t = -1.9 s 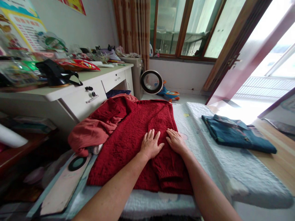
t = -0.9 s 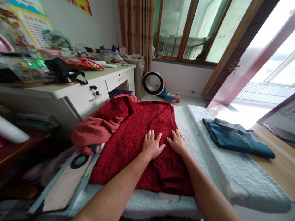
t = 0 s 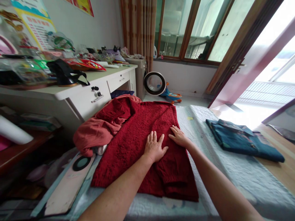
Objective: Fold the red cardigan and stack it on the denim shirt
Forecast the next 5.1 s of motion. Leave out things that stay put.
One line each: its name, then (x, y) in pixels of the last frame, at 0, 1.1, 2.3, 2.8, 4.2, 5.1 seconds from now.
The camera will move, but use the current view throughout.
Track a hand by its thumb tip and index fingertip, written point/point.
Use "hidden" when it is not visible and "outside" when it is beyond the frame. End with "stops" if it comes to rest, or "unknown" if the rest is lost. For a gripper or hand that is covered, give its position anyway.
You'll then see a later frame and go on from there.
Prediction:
right hand: (169, 135)/(170, 128) (170, 127)/(174, 122) (169, 122)/(172, 118) (174, 123)/(177, 121) (177, 132)/(179, 128) (172, 144)/(175, 136)

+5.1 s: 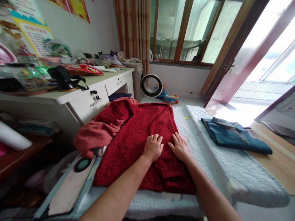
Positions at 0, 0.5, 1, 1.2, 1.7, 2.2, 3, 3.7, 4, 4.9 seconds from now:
left hand: (163, 144)/(162, 138) (169, 156)/(164, 144) (170, 160)/(164, 145) (167, 157)/(165, 145) (165, 157)/(166, 146) (166, 157)/(168, 149) (170, 163)/(170, 151) (174, 169)/(169, 150) (175, 173)/(169, 150) (172, 170)/(168, 150)
right hand: (169, 143)/(173, 135) (171, 143)/(175, 135) (175, 143)/(179, 136) (175, 144)/(179, 135) (169, 154)/(169, 144) (173, 153)/(175, 143) (174, 153)/(171, 143) (172, 155)/(172, 144) (173, 154)/(175, 143) (176, 157)/(173, 147)

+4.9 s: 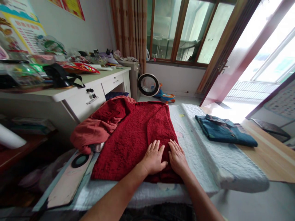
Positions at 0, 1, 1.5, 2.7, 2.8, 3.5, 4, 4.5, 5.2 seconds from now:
left hand: (167, 163)/(164, 146) (166, 160)/(163, 146) (164, 160)/(164, 146) (163, 160)/(163, 147) (162, 160)/(164, 147) (165, 160)/(167, 151) (166, 162)/(167, 149) (164, 162)/(165, 148) (165, 163)/(160, 145)
right hand: (171, 151)/(168, 142) (173, 152)/(168, 143) (168, 150)/(167, 143) (166, 160)/(167, 144) (168, 160)/(167, 145) (173, 156)/(167, 152) (170, 156)/(166, 151) (168, 158)/(167, 148) (170, 157)/(172, 145)

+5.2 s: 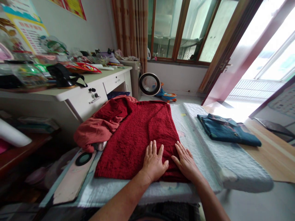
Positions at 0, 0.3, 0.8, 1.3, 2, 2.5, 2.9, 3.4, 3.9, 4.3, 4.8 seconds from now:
left hand: (167, 162)/(162, 145) (166, 161)/(162, 144) (165, 160)/(160, 144) (165, 159)/(161, 145) (164, 146)/(159, 135) stops
right hand: (172, 156)/(174, 144) (174, 150)/(177, 141) (167, 144)/(167, 136) (168, 144)/(169, 136) (169, 143)/(169, 135) (169, 143)/(174, 135) (169, 143)/(175, 135) (175, 140)/(175, 135) (172, 143)/(171, 135) (172, 143)/(174, 135) (174, 143)/(174, 135)

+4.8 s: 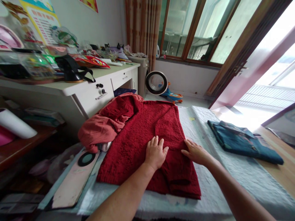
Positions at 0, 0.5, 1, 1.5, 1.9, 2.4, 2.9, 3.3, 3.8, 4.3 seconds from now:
left hand: (167, 147)/(162, 139) (155, 140)/(159, 136) (158, 141)/(160, 136) (151, 134)/(152, 128) (130, 122)/(127, 116) (127, 121)/(125, 113) (147, 126)/(152, 114) (154, 134)/(157, 122) (146, 130)/(148, 121) (145, 130)/(148, 123)
right hand: (181, 150)/(182, 141) (160, 125)/(160, 120) (158, 131)/(158, 125) (159, 128)/(158, 124) (158, 129)/(156, 127) (159, 129)/(156, 127) (160, 124)/(159, 120) (160, 125)/(162, 118) (175, 120)/(176, 115) (162, 126)/(162, 122)

